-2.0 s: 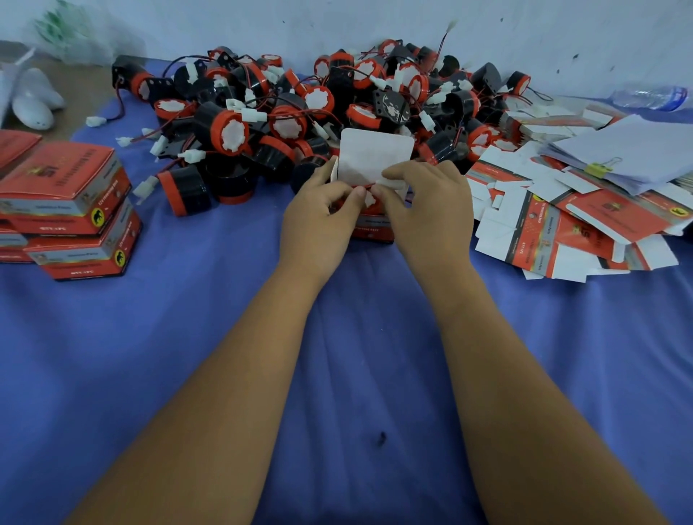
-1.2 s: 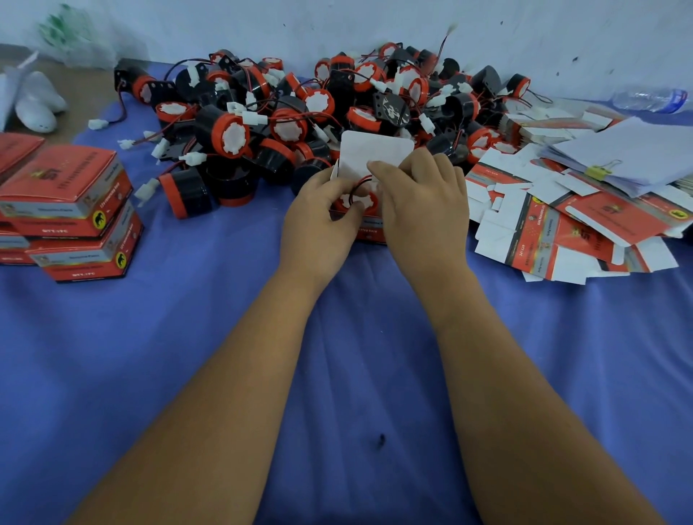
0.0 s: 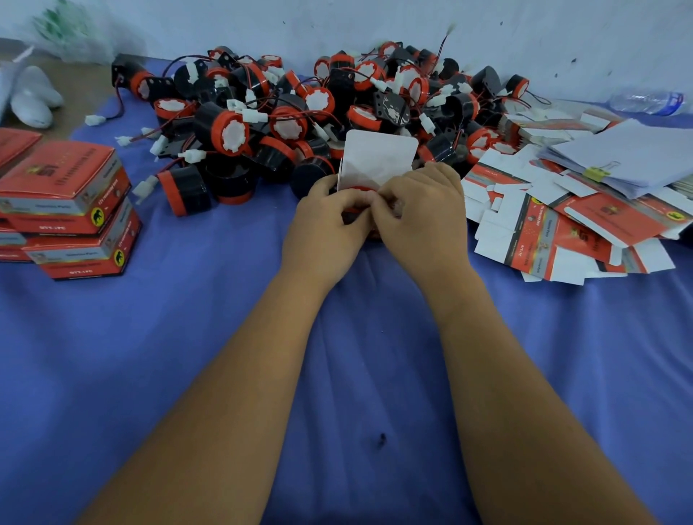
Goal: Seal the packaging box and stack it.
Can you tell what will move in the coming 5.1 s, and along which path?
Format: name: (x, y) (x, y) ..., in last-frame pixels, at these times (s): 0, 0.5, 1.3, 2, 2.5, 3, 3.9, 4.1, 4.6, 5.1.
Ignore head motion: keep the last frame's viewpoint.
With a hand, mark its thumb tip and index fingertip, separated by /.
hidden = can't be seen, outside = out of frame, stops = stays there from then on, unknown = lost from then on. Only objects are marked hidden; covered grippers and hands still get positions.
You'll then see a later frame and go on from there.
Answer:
red packaging box: (368, 210) (373, 212) (365, 216) (363, 217) (363, 215) (361, 216) (357, 219) (361, 218) stops
left hand: (375, 203)/(381, 202) (372, 204)/(373, 200) (339, 197)/(332, 161) (320, 201)/(351, 186) (346, 212)/(351, 200) (351, 217)/(353, 195) (347, 205)/(355, 188) (347, 208)/(356, 197) (354, 228)/(350, 209) (357, 227)/(354, 209)
right hand: (378, 189)/(388, 211) (384, 198)/(405, 177) (396, 194)/(390, 208) (409, 223)/(381, 197) (369, 223)/(369, 193) (366, 212)/(366, 190) (374, 203)/(366, 187) (387, 188)/(368, 188) (385, 197)/(370, 188) (390, 196)/(371, 192)

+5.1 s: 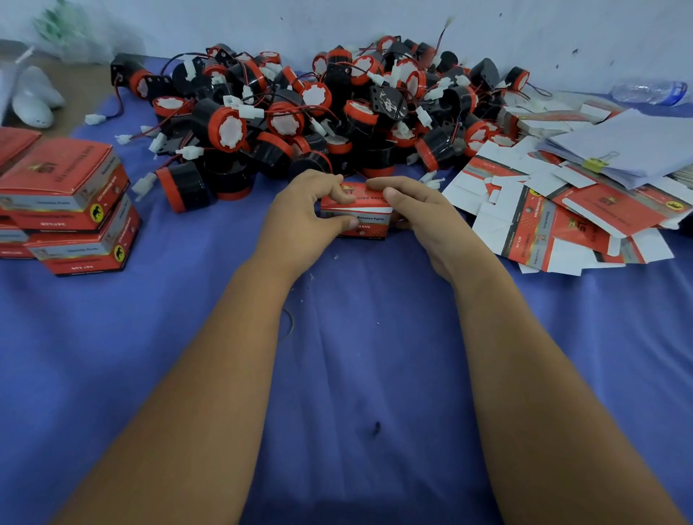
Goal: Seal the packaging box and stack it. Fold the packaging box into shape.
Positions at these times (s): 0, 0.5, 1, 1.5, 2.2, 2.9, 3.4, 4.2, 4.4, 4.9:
red packaging box: (358, 210) (358, 214) (361, 215) (358, 207) (347, 204) (102, 73) (53, 131) stops
red packaging box: (532, 228) (532, 228) (532, 228) (532, 228) (532, 228) (532, 228) (532, 228) (532, 228) (509, 226) (339, 142)
left hand: (353, 222)/(349, 203) (372, 221)/(378, 203) (370, 222)/(368, 215) (346, 209)/(340, 199) (343, 226)/(334, 175) (119, 73)/(41, 29) (95, 147)/outside (358, 212)/(376, 211) (355, 207)/(373, 207) (349, 187)/(349, 160)
right hand: (386, 190)/(367, 186) (377, 199)/(364, 190) (375, 206)/(366, 195) (381, 192)/(367, 187) (359, 219)/(358, 179) (279, 232)/(271, 163) (287, 235)/(278, 183) (456, 225)/(491, 197) (461, 226)/(473, 189) (363, 178)/(350, 140)

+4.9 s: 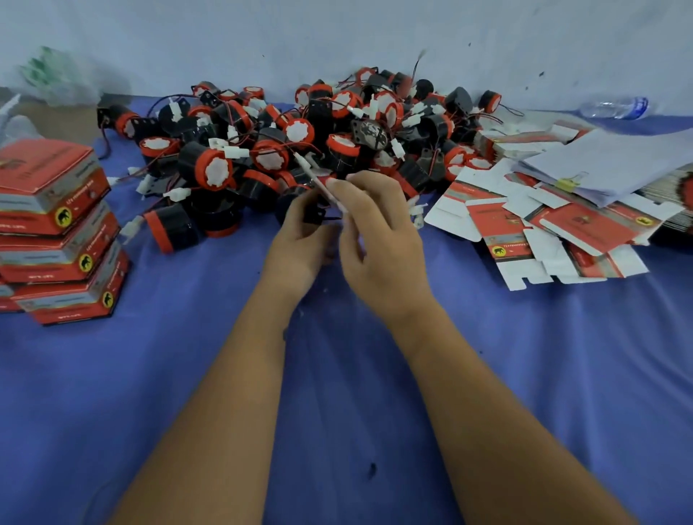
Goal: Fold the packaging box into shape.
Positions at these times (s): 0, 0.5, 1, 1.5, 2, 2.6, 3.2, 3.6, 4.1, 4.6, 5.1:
red packaging box: (322, 184) (350, 205) (371, 209) (343, 204) (328, 208) (370, 222) (388, 211) (346, 197) (353, 219) (355, 223) (363, 225)
left hand: (335, 220)/(334, 194) (334, 203)/(351, 172) (368, 234)/(370, 199) (331, 204)/(305, 177) (322, 205)/(303, 176) (361, 215)/(356, 178) (375, 237)/(368, 176) (345, 212)/(340, 164) (350, 192)/(335, 178) (340, 193)/(340, 181) (338, 216)/(344, 161)
right hand: (348, 214)/(333, 180) (335, 215)/(347, 176) (396, 204)/(390, 171) (376, 213)/(370, 206) (361, 210)/(370, 240) (394, 231)/(382, 232) (422, 198)/(405, 196) (376, 195)/(391, 161) (388, 189)/(362, 183) (376, 195)/(363, 193) (373, 218)/(380, 179)

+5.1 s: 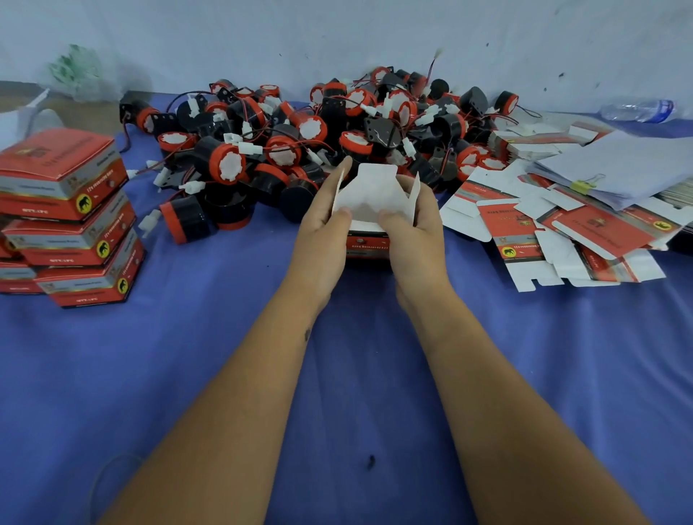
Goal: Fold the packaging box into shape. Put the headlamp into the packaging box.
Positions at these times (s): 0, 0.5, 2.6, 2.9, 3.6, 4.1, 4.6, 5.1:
red packaging box: (370, 220) (366, 220) (363, 222) (380, 200) (248, 181) (245, 179) (338, 218) (336, 236)
black and red headlamp: (298, 200) (298, 200) (298, 200) (298, 200) (298, 200) (284, 195) (388, 165) (327, 198)
left hand: (346, 211)/(354, 156) (343, 202)/(352, 166) (335, 185)/(370, 191) (350, 185)/(333, 151) (253, 182)/(230, 197) (243, 180)/(229, 193) (346, 227)/(316, 204) (338, 244)/(327, 208)
right hand: (382, 214)/(389, 175) (383, 194)/(371, 171) (407, 189)/(380, 217) (403, 215)/(400, 202) (328, 225)/(334, 181) (291, 212)/(307, 194) (389, 197)/(418, 163) (348, 229)/(352, 183)

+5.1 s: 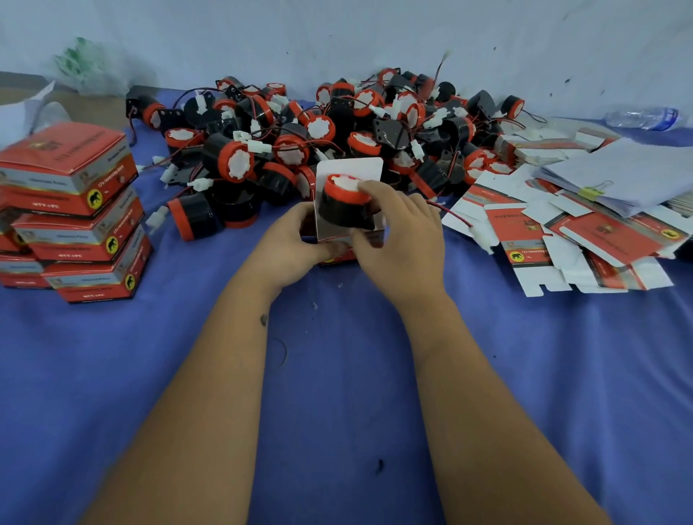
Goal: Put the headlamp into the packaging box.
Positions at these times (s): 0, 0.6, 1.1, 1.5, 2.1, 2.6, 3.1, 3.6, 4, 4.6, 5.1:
black and red headlamp: (346, 200) (338, 215) (335, 226) (338, 220) (338, 224) (339, 227) (339, 226) (342, 227) (342, 228) (346, 231) (358, 231)
left hand: (346, 245)/(335, 209) (341, 251)/(343, 208) (332, 216)/(336, 203) (336, 215)/(328, 199) (344, 221)/(344, 193) (337, 224)/(346, 199) (337, 224)/(342, 198) (345, 225)/(348, 197) (339, 201)/(354, 198) (336, 209)/(347, 190) (345, 218)/(348, 190)
right hand: (357, 230)/(362, 184) (350, 217)/(350, 196) (358, 225)/(357, 237) (399, 216)/(400, 241) (382, 196)/(376, 193) (353, 230)/(356, 227) (343, 228)/(355, 226) (373, 222)/(374, 209) (374, 229)/(371, 237) (371, 228)/(354, 201) (377, 224)/(372, 185)

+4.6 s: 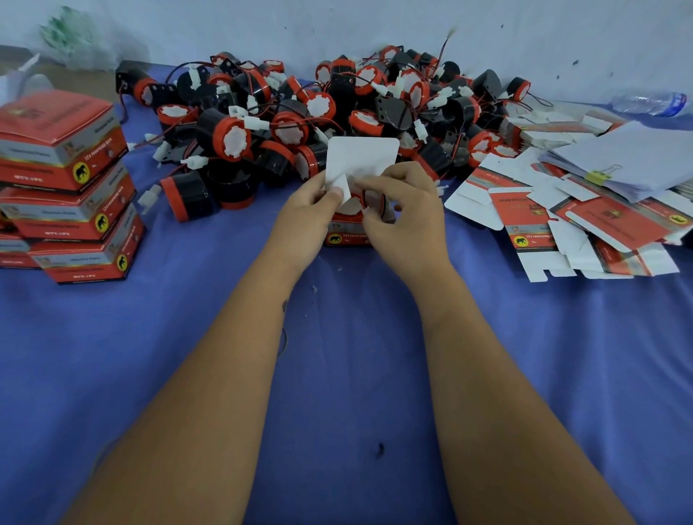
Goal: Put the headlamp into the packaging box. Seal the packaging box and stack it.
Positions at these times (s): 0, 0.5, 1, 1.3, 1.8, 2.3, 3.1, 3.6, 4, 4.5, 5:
black and red headlamp: (349, 207) (361, 207) (361, 207) (363, 207) hidden hidden hidden hidden hidden hidden hidden
left hand: (337, 189)/(348, 170) (346, 199)/(349, 170) (343, 204)/(339, 166) (345, 203)/(351, 181) (341, 199)/(355, 197) (356, 228)/(354, 199) (354, 201)/(358, 190) (355, 210)/(363, 198) (356, 203)/(365, 199) (330, 204)/(329, 163) (345, 202)/(363, 199)
right hand: (373, 209)/(356, 181) (378, 206)/(374, 164) (376, 199)/(392, 168) (379, 211)/(372, 180) (383, 210)/(372, 198) (362, 235)/(359, 197) (370, 204)/(360, 190) (381, 201)/(362, 193) (385, 206)/(364, 179) (385, 208)/(363, 189) (390, 211)/(363, 193)

